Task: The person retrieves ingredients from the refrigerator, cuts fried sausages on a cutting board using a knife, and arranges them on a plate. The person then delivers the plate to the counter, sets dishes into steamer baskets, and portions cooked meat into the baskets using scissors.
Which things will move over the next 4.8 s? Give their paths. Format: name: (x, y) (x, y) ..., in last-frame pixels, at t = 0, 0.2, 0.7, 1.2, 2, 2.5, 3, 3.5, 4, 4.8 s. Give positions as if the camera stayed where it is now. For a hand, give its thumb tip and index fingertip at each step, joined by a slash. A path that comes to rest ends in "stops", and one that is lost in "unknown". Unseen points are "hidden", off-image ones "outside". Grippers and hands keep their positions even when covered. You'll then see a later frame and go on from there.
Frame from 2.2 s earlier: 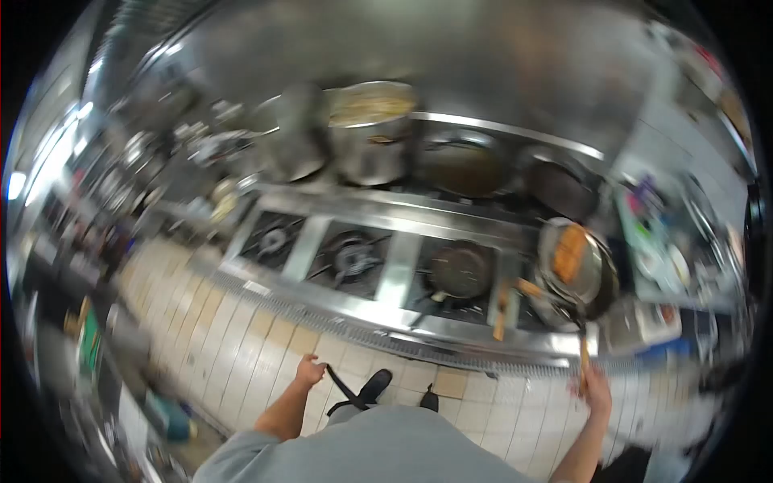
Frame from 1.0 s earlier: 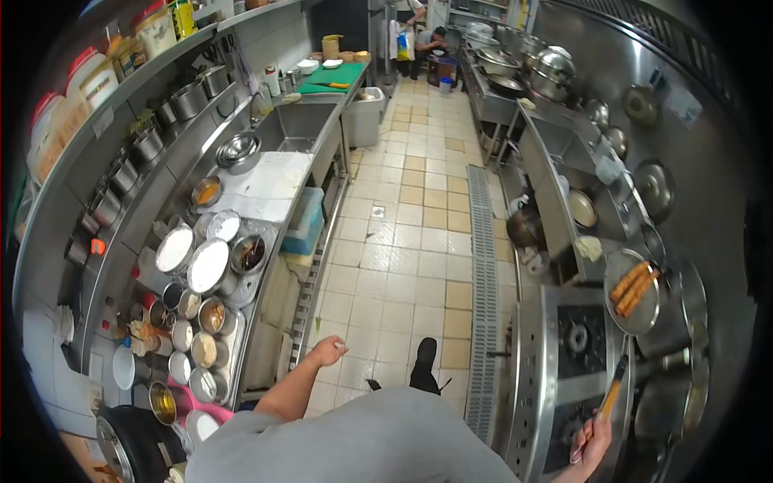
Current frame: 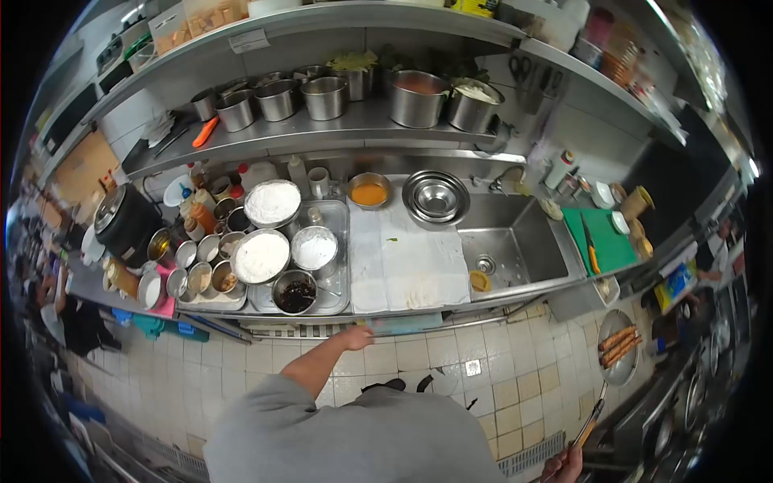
mesh strainer with wooden handle: (617, 353) (627, 316) (644, 258) (644, 267) (386, 429) outside hidden hidden hidden hidden
three fried sausages: (620, 345) (622, 310) (620, 251) (606, 246) stops
left hand: (372, 340)/(370, 332) (408, 342)/(409, 333) (401, 445)/(392, 444) (410, 443)/(397, 438) outside outside unknown
right hand: (578, 443)/(570, 451) (604, 385)/(600, 390) (627, 300)/(626, 304) (613, 302)/(611, 303) (410, 438)/(417, 438) outside (327, 410)/(327, 405) (261, 452)/(261, 448) (289, 449)/(291, 441) (231, 481)/(230, 475)

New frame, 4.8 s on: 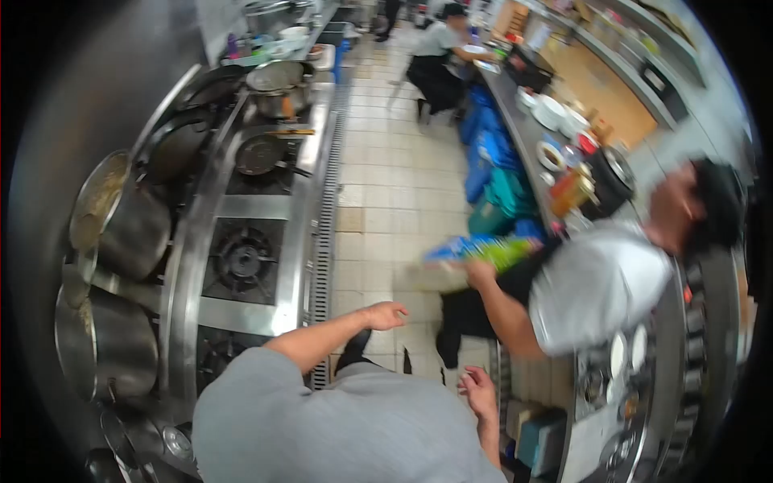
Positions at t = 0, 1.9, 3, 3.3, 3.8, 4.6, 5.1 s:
left hand: (403, 320)/(405, 311) outside outside unknown

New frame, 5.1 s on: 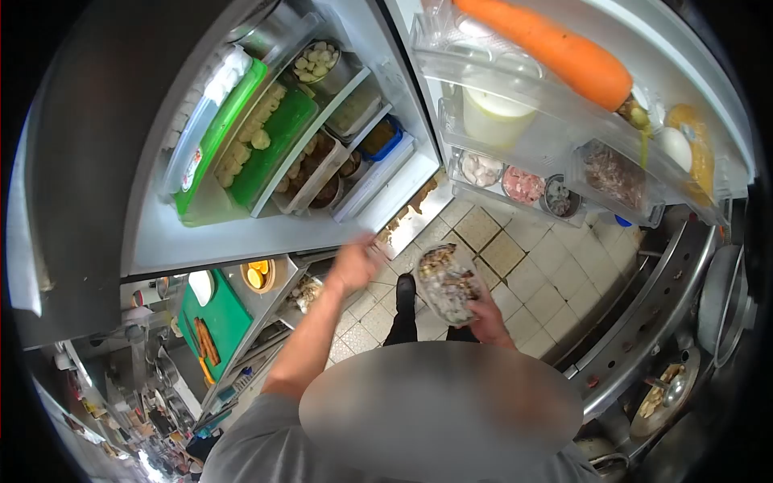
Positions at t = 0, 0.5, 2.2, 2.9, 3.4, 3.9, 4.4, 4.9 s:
small clear food container: (449, 284) (491, 283) (456, 270) (472, 267) (477, 276) (483, 293) (463, 279) (433, 244)
golden chicken piece: hidden hidden hidden hidden hidden hidden (365, 211) (221, 341)
left hand: (376, 249)/(373, 241) (312, 160)/(317, 166) (299, 171)/(295, 166) (234, 323)/(231, 324) (361, 173)/(350, 175) (341, 163)/(340, 164) (360, 221)/(364, 209) (228, 340)/(227, 341)
right hand: (469, 303)/(466, 270) (503, 297)/(509, 275) (466, 291)/(472, 265) (484, 282)/(491, 262) (488, 291)/(493, 272) (492, 309)/(499, 290) (475, 294)/(480, 271) (446, 257)/(448, 231)

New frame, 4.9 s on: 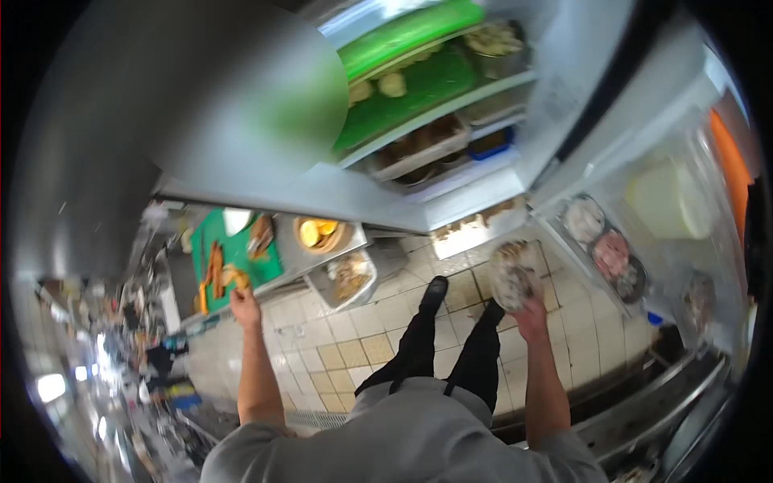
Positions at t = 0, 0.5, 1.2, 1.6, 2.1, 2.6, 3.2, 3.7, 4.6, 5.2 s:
refrigerator door: (652, 217) (652, 217) (652, 217) (652, 217) (652, 217) (652, 217) (652, 217) (648, 231) (277, 321) hidden
small clear food container: (512, 275) (459, 161) hidden hidden hidden hidden hidden hidden hidden hidden
golden chicken piece: (237, 279) (245, 250) stops
large clear tub of meat: (417, 150) (417, 150) (423, 146) (429, 150) (432, 194) (436, 196) (418, 154) (418, 154) hidden hidden
pale yellow meat piece: hidden hidden hidden hidden hidden hidden (442, 273) (374, 328) (275, 232) (270, 224)
small gray block: hidden hidden hidden hidden hidden hidden hidden hidden (271, 271) (214, 292)
left hand: (248, 284)/(246, 284) (404, 357)/(401, 341) (401, 152)/(418, 159) (413, 166)/(427, 162) (434, 252)/(441, 236) (437, 258)/(448, 244) (418, 249)/(457, 255) (326, 347)/(348, 339) (227, 390)/(234, 383) (197, 308)/(195, 303)
right hand: (521, 295)/(530, 269) (465, 166)/(477, 150) (489, 204)/(499, 195) (513, 315)/(514, 306) (496, 204)/(495, 188) (391, 162)/(388, 160) (674, 333)/(694, 284) unknown

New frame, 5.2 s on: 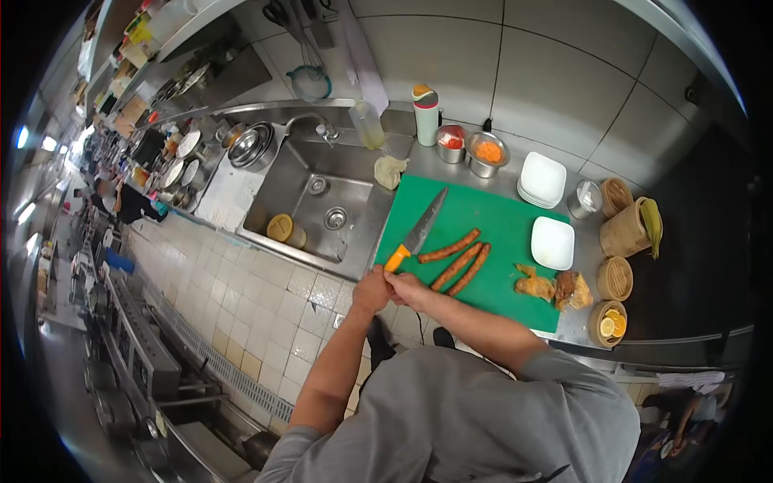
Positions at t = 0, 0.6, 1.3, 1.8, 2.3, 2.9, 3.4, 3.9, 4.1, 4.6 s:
three fried sausages: (459, 262) (459, 262) (459, 262) (459, 262) (459, 262) (459, 262) (459, 262) (448, 265) (441, 265) (439, 263)
knife with orange handle: (417, 234) (365, 173) (440, 184) (441, 199) (577, 392) (585, 380) (594, 353) (507, 318) (483, 307) (459, 283)
small gray block: (444, 285) (325, 236) (327, 230) hidden hidden hidden hidden hidden hidden hidden
white square plate: (543, 178) (543, 178) (543, 178) (543, 178) (543, 177) (549, 162) (508, 221) stops
left hand: (388, 279)/(379, 265) (311, 240)/(316, 234) (268, 236)/(268, 227) (346, 185)/(351, 170) (531, 180)/(520, 176) (538, 158)/(533, 156) (487, 224)/(476, 219) (435, 274)/(455, 246) (424, 274)/(447, 246) (423, 268)/(439, 236)
right hand: (384, 273)/(384, 281) (384, 180)/(384, 164) (458, 182)/(455, 168) (469, 226)/(460, 203) (543, 432)/(561, 421) (552, 426)/(572, 411) (560, 407)/(578, 385) (508, 364)/(511, 358) (481, 354)/(488, 348) (444, 325)/(458, 316)

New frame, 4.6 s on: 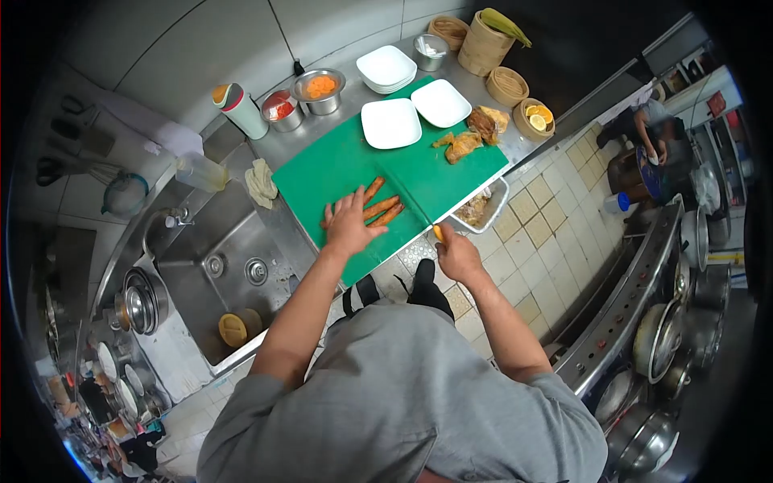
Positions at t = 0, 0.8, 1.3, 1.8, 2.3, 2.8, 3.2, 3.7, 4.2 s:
three fried sausages: (378, 206) (379, 208) (375, 209) (361, 218) stops
knife with orange handle: (411, 203) (436, 217) (403, 203) (400, 212) (354, 203) (358, 210) (358, 211) (363, 208) (373, 199)
left hand: (374, 224)/(358, 187) (376, 228)/(365, 191) (377, 230)/(364, 192) (320, 214)/(317, 214) (319, 178)/(311, 175) (377, 162)/(366, 147) (373, 164)/(360, 149) (371, 145)/(358, 126) (391, 153)/(383, 123)
right hand: (442, 243)/(442, 225) (450, 261)/(455, 250) (423, 242)/(425, 225) (416, 257)/(423, 249) (382, 242)/(384, 228) (383, 243)/(382, 233) (383, 242)/(384, 235) (385, 236)/(388, 229) (397, 229)/(398, 221)

